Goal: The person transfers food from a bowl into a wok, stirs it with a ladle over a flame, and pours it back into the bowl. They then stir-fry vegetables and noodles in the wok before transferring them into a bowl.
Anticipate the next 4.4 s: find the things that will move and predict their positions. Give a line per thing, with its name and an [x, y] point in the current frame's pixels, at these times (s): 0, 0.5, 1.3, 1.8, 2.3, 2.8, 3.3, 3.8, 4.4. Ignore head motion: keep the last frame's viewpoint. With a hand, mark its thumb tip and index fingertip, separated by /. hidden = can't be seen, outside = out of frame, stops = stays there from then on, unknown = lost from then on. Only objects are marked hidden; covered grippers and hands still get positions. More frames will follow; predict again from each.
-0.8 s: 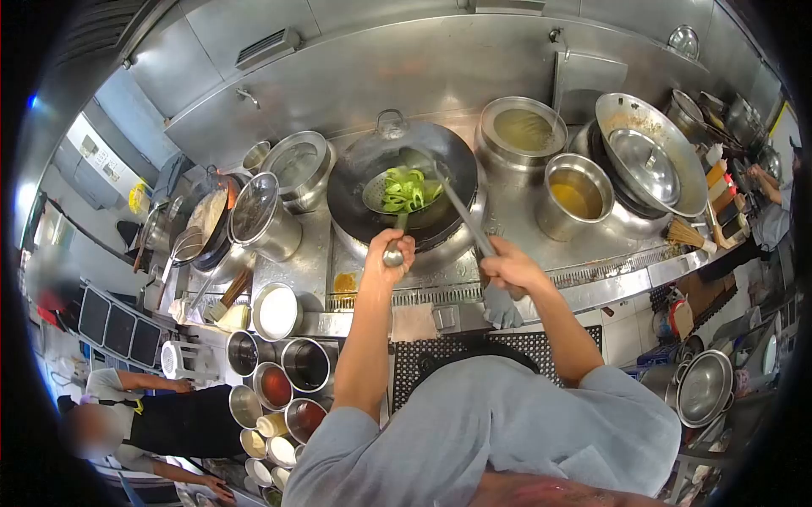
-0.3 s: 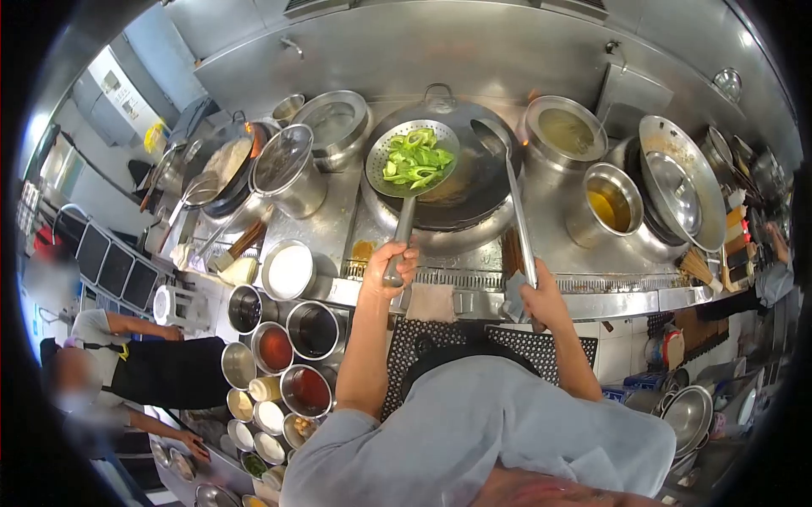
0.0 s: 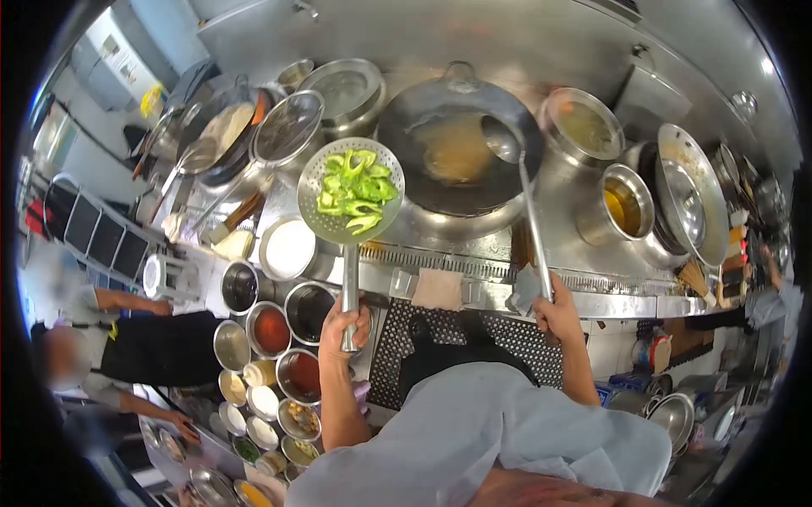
perforated metal strainer with handle: [351, 205] [377, 238] stops
sliced green vegetables: [355, 190] [370, 231] stops
long metal ladle: [528, 196] [474, 178] [448, 202] [529, 177] [532, 165] [520, 207] [520, 219] [539, 227] [539, 227]
small steel bowl: hidden outside outside [415, 110] [367, 287] outside outside stops
shredded orange food: hidden outside outside [451, 130] [510, 135] [465, 192] [467, 175] stops
left hand: [355, 313]/[362, 292] [356, 327]/[366, 322] outside/[389, 506] [409, 155]/[363, 127] [384, 311]/[338, 315] outside outside [547, 483]/[534, 483] outside
right hand: [536, 303]/[536, 277] [518, 243]/[494, 222] [493, 281]/[480, 279] [555, 249]/[542, 237] [562, 214]/[553, 203] [558, 251]/[549, 241] [521, 247]/[522, 212] [480, 464]/[449, 469] [540, 503]/outside

